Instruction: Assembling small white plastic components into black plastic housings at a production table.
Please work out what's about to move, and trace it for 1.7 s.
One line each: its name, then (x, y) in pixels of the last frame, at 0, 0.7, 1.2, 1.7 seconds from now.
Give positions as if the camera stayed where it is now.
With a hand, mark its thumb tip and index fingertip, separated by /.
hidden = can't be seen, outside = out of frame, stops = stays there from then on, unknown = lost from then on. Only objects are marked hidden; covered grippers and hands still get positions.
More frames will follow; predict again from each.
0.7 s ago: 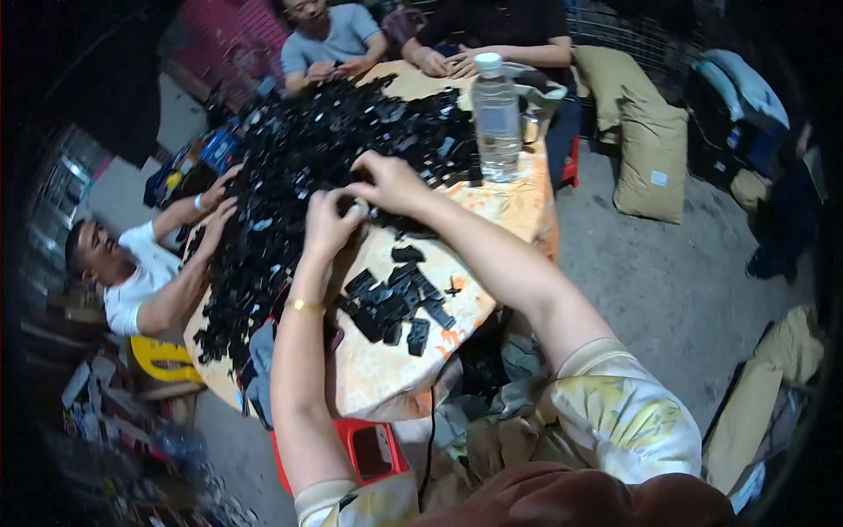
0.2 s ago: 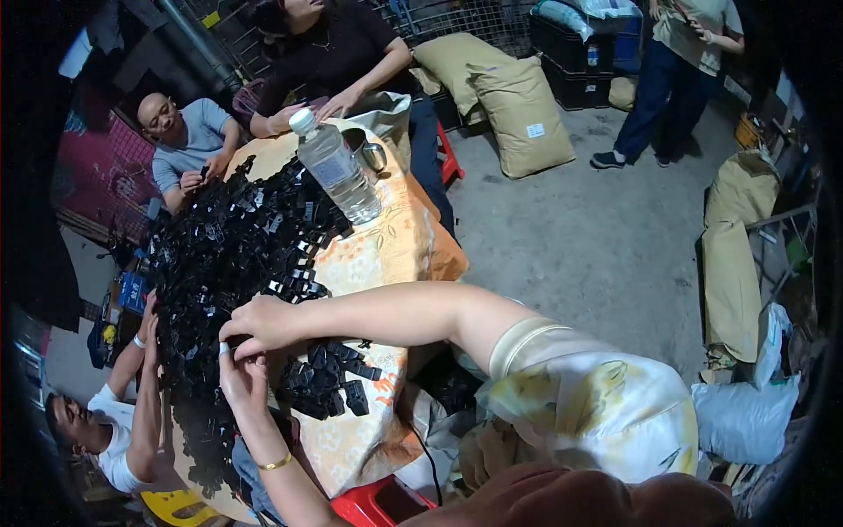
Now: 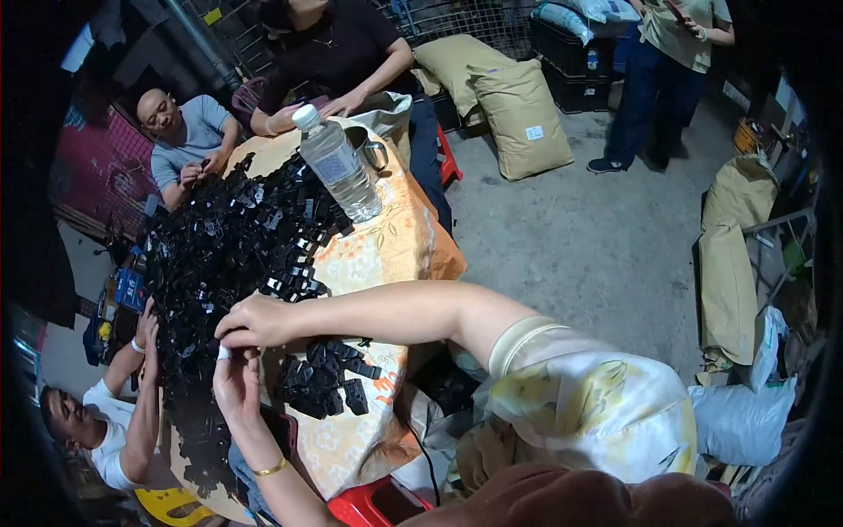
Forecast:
small black plastic housing: (233, 316) (220, 335) (218, 329) (217, 337)
left hand: (221, 347)/(231, 336) (224, 346)/(218, 334) (230, 337)/(214, 326) (232, 339)/(223, 324)
right hand: (229, 346)/(226, 339) (234, 332)/(220, 318) (240, 332)/(219, 316) (242, 299)/(236, 285)

